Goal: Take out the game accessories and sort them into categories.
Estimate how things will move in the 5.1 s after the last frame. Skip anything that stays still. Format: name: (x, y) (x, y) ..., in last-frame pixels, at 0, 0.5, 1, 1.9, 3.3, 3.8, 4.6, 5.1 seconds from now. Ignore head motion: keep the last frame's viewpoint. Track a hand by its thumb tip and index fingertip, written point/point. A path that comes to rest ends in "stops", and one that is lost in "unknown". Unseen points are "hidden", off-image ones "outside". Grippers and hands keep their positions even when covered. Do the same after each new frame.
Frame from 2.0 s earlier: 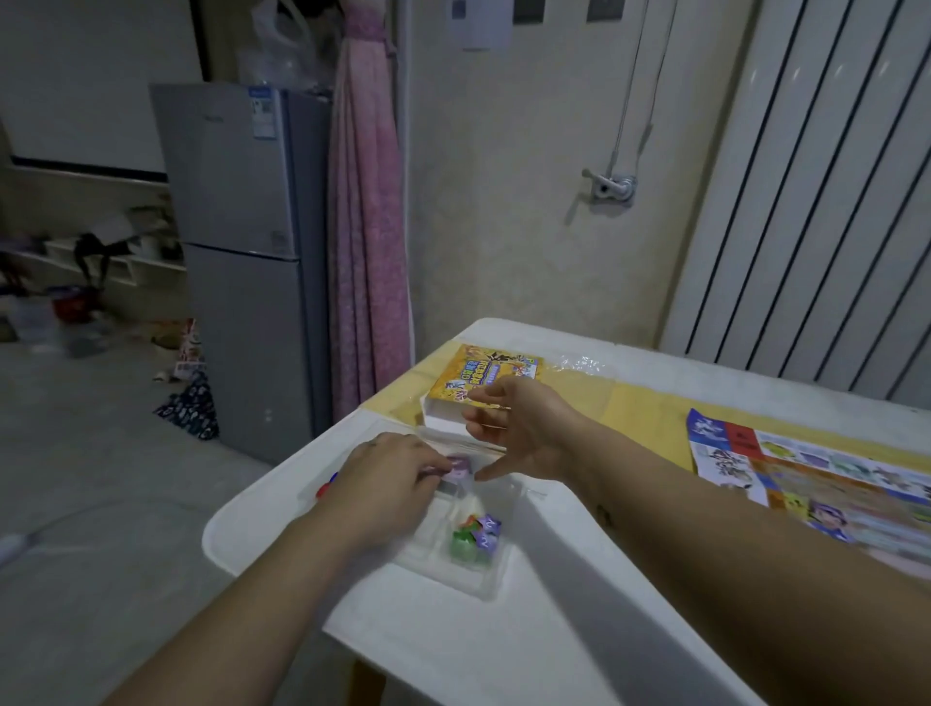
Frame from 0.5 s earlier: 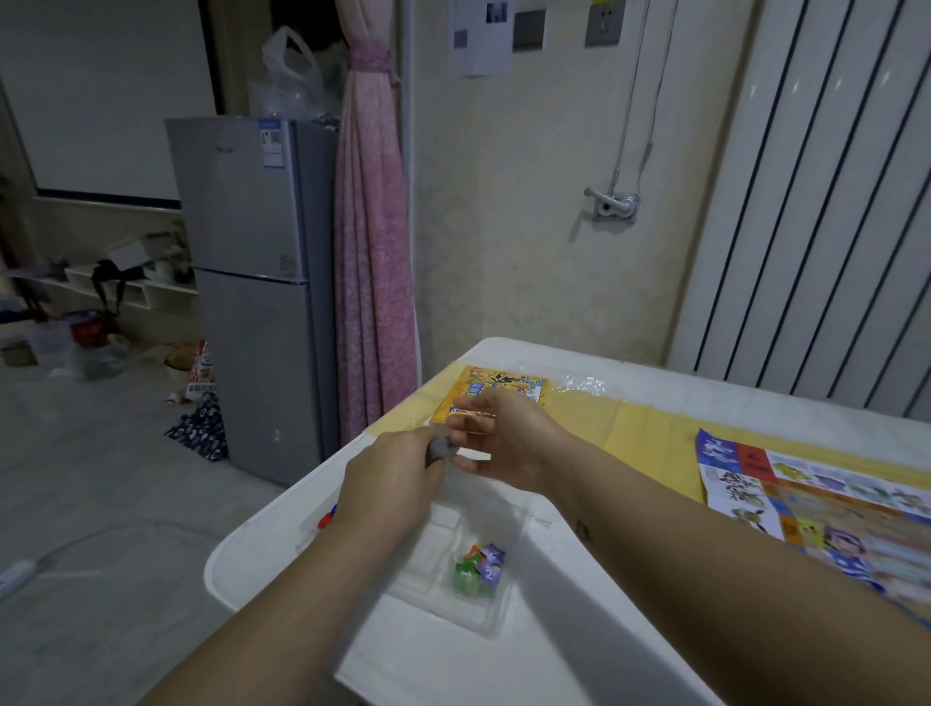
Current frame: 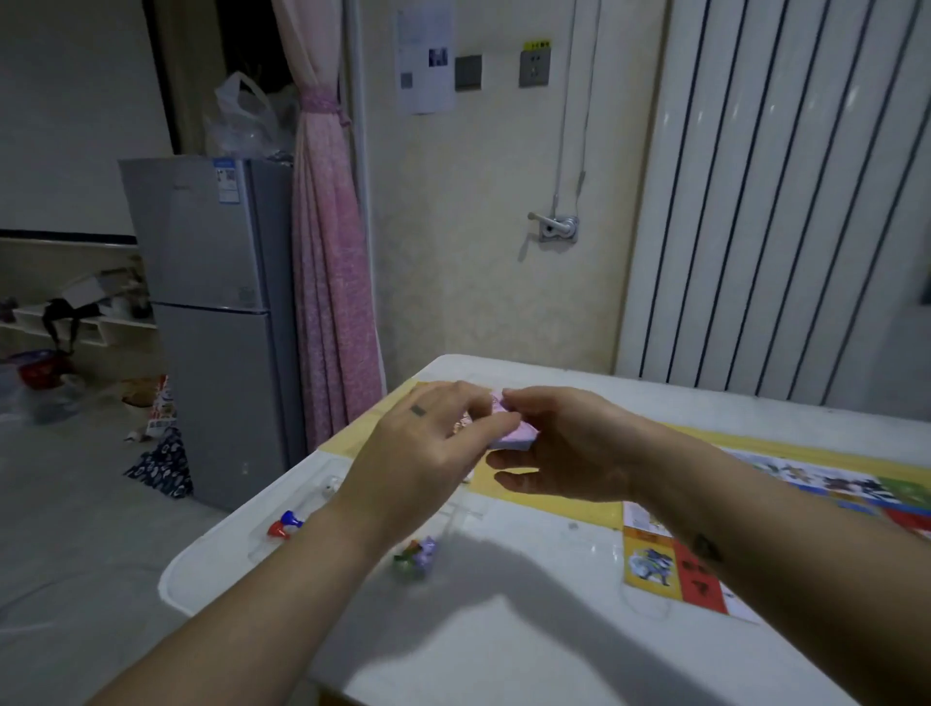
stack of purple play money: (512, 424) (837, 480) outside outside outside outside outside outside
left hand: (485, 420)/(509, 404) (708, 427)/(720, 414) outside outside outside outside outside outside
right hand: (494, 398)/(480, 416) (767, 445)/(729, 443) outside outside outside outside outside outside

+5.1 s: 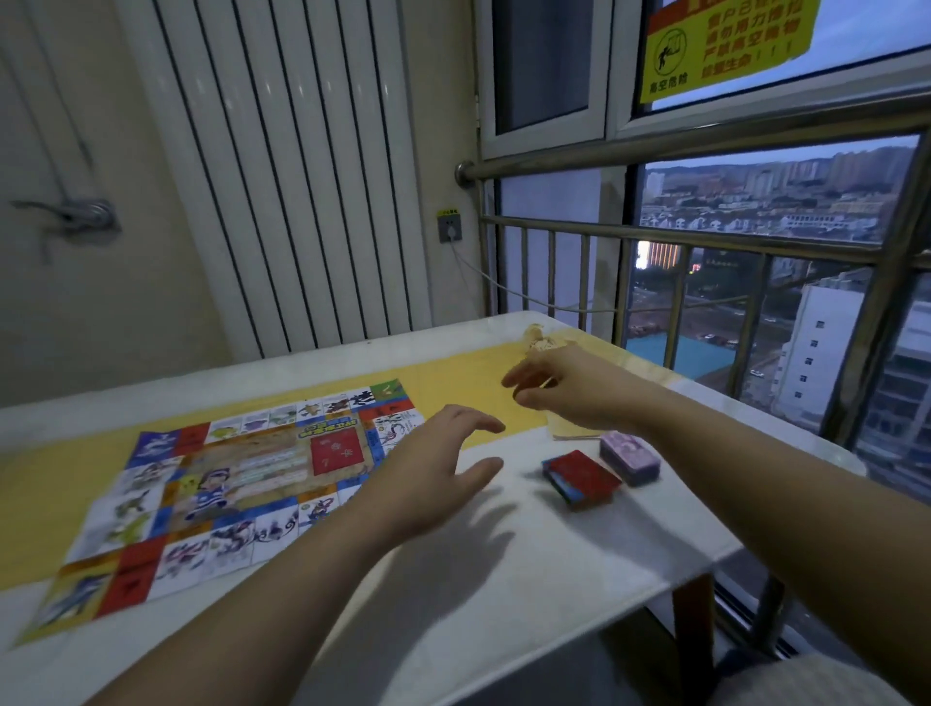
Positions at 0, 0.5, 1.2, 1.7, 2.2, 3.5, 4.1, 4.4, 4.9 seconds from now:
left hand: (503, 452)/(508, 418) (11, 565)/(36, 540) outside outside outside outside outside outside outside
right hand: (511, 391)/(495, 380) (42, 519)/(36, 508) outside outside outside outside outside outside outside

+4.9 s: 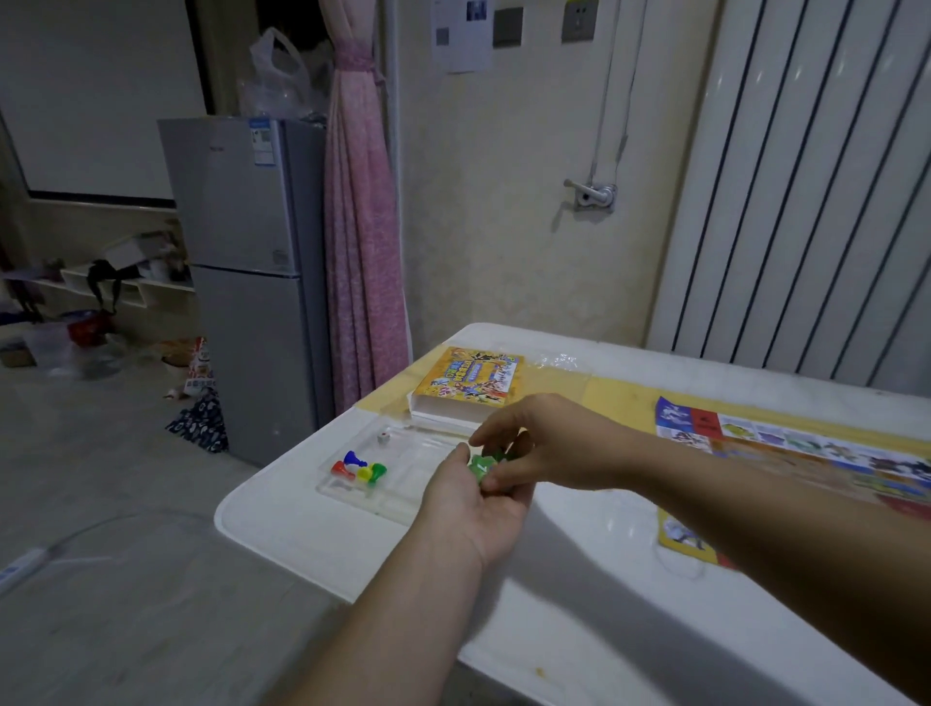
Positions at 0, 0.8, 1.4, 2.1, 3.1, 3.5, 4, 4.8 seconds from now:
bunch of small colorful flat tokens: (486, 469) outside hidden hidden outside stops
bunch of colored plastic pawns: (358, 469) (358, 469) (358, 469) (358, 469) (358, 469) (358, 469) (358, 469) (403, 487)
clear plastic tray: (407, 473) (407, 473) (407, 473) (407, 473) (407, 473) (407, 473) (422, 480) (469, 503)
left hand: (475, 437)/(513, 436) outside outside outside outside (481, 398)/(501, 383) (371, 464)/(387, 439) (429, 492)/(414, 494)
right hand: (480, 481)/(467, 441) outside outside outside outside (569, 421)/(554, 417) (442, 513)/(421, 490) (415, 438)/(405, 450)

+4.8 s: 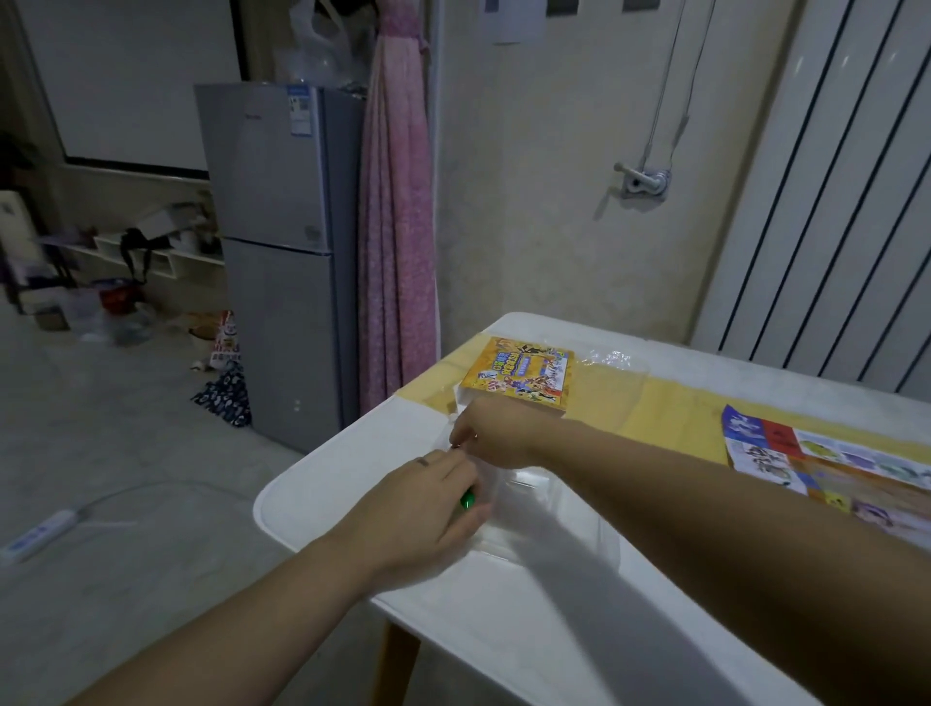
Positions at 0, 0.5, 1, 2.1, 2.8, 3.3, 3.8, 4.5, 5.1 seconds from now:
bunch of colored plastic pawns: (467, 498) hidden hidden outside hidden hidden hidden hidden hidden
left hand: (490, 502)/(470, 502) (489, 494)/(461, 512) (494, 441)/(463, 472) outside unknown
right hand: (466, 436)/(453, 447) (458, 438)/(449, 438) (466, 434)/(458, 432) outside unknown

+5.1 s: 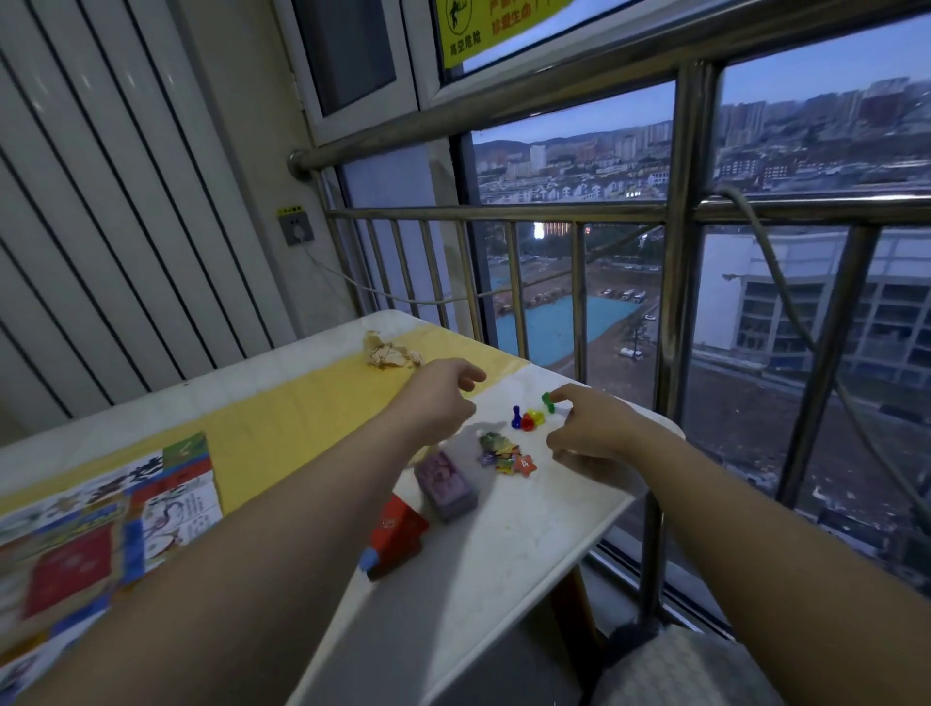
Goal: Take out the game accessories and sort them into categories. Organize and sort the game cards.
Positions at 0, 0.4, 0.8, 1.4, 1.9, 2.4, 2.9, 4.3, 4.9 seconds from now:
deck of colorful game cards: (391, 534) (391, 534) (391, 534) (391, 534) (391, 534) (380, 539) (378, 534) (377, 539) (360, 552)
left hand: (469, 401)/(482, 369) (377, 422)/(396, 399) (393, 431)/(411, 413) (323, 481)/(345, 453) (171, 634)/(191, 609) (119, 693)/(148, 672) (114, 685)/(140, 668) (319, 600)/(343, 575) (308, 586)/(334, 562)
right hand: (548, 441)/(545, 394) (560, 406)/(563, 381) (560, 404)/(541, 391) (378, 444)/(373, 423) (363, 531)/(365, 498) (334, 524)/(352, 477) (354, 528)/(372, 480) (350, 541)/(386, 496) (337, 553)/(376, 502)

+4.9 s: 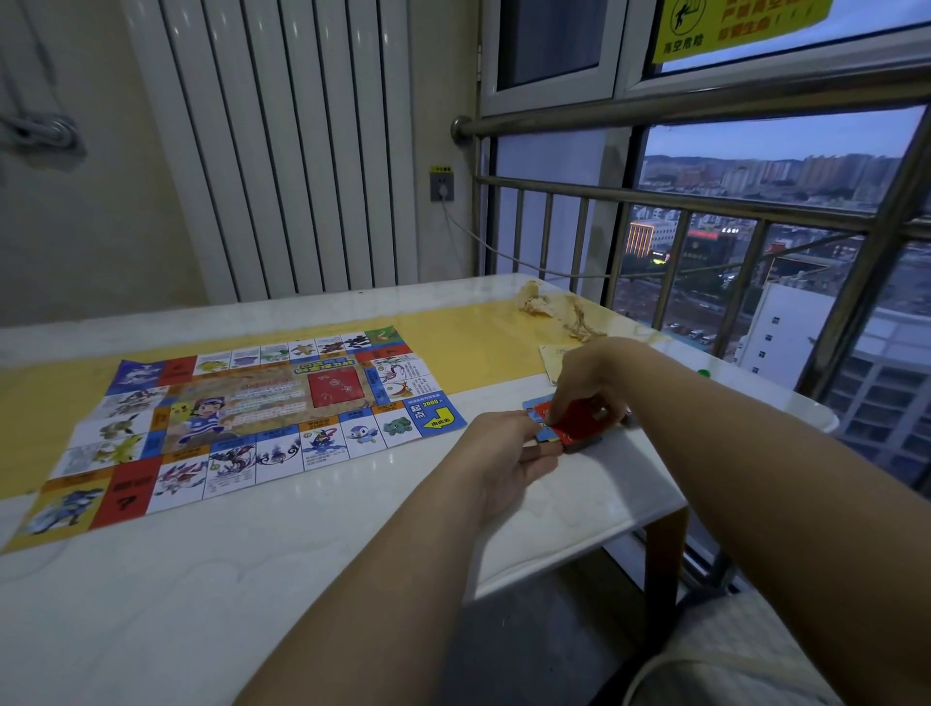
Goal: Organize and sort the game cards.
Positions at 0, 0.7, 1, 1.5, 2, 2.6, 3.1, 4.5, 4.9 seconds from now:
deck of colorful game cards: (573, 421) (477, 393) (316, 484) (128, 602) (83, 622) (104, 584) (46, 587) (188, 537) (201, 535)
red game card: hidden hidden hidden hidden hidden (127, 583) (224, 583) (226, 617) (226, 617)
blue game card: hidden hidden hidden hidden hidden hidden (32, 596) (334, 554) (346, 566)
left hand: (538, 430)/(553, 423) (471, 379)/(482, 374) (328, 444)/(366, 420) (197, 574)/(215, 555) (77, 584)/(195, 511) (154, 561)/(158, 512) (88, 559)/(100, 533) (224, 527)/(213, 484) (243, 522)/(232, 482)
right hand: (543, 423)/(563, 401) (452, 387)/(438, 356) (280, 474)/(272, 419) (133, 686)/(49, 464) (85, 691)/(16, 563) (133, 560)/(190, 545) (210, 558)/(210, 527) (338, 541)/(343, 535) (330, 540)/(357, 509)

